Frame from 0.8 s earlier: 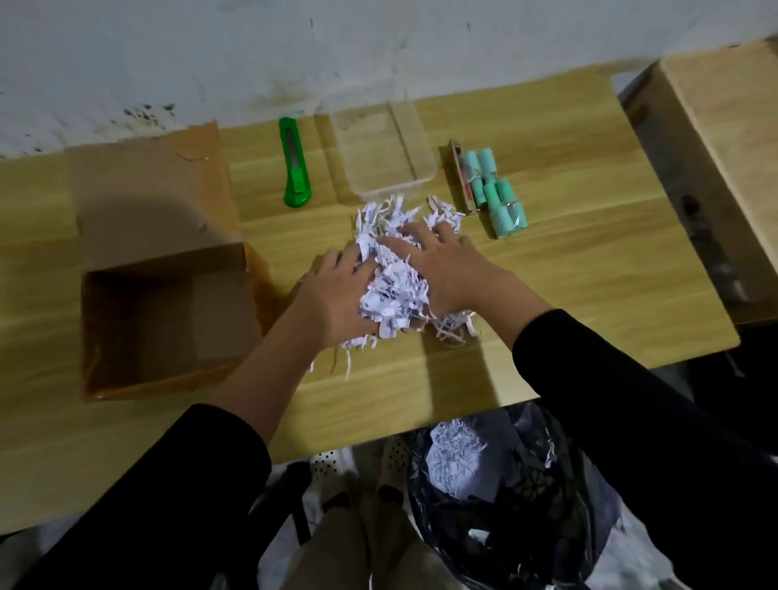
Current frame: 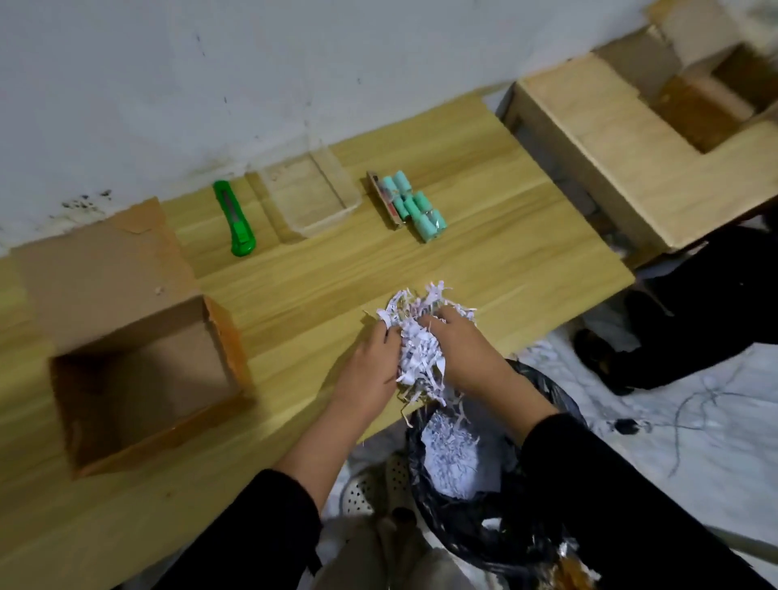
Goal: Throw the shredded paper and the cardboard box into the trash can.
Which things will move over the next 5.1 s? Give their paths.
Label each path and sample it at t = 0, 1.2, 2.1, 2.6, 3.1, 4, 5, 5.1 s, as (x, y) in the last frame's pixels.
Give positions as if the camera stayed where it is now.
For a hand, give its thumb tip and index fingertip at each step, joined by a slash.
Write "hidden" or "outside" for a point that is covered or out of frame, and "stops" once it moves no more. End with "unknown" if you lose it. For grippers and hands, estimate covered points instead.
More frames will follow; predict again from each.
bunch of white shredded paper: (419, 344) (509, 442) (457, 471) stops
open brown cardboard box: (136, 359) (136, 359) (136, 359) (136, 359) (136, 359) (204, 329) (548, 448) (518, 453)
left hand: (384, 359)/(396, 332) (541, 452)/(549, 420) (427, 318)/(411, 281) (435, 318)/(412, 282) (429, 309)/(404, 279) (81, 422)/(58, 397) (556, 437)/(545, 411) (525, 437)/(515, 416)
right hand: (453, 371)/(417, 311) (560, 480)/(578, 430) (534, 308)/(526, 301) (556, 408)/(550, 403) (547, 370)/(537, 356) (233, 362)/(223, 304) (652, 523)/(647, 485) (608, 519)/(599, 486)

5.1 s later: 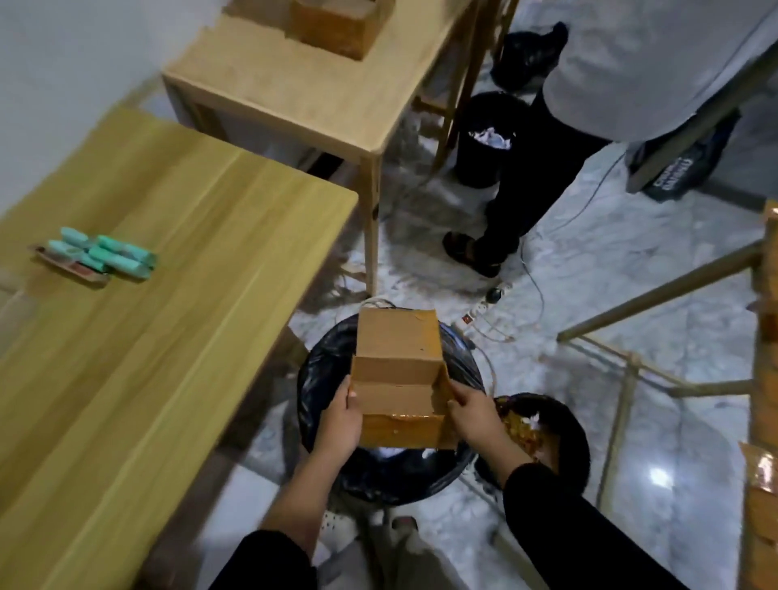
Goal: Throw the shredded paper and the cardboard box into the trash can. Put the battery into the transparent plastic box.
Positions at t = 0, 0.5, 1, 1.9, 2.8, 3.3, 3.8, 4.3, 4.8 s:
open brown cardboard box: (400, 387) (381, 405) (381, 405) hidden hidden hidden hidden hidden hidden
pack of mint green batteries: (97, 257) (97, 257) (97, 257) (62, 249) outside outside outside outside outside
left hand: (356, 385)/(348, 370) (368, 364)/(353, 360) (225, 243)/(203, 233) outside outside outside outside outside outside
right hand: (452, 399)/(438, 377) (435, 366)/(433, 367) (282, 245)/(279, 221) (50, 263)/(54, 209) outside outside outside outside outside

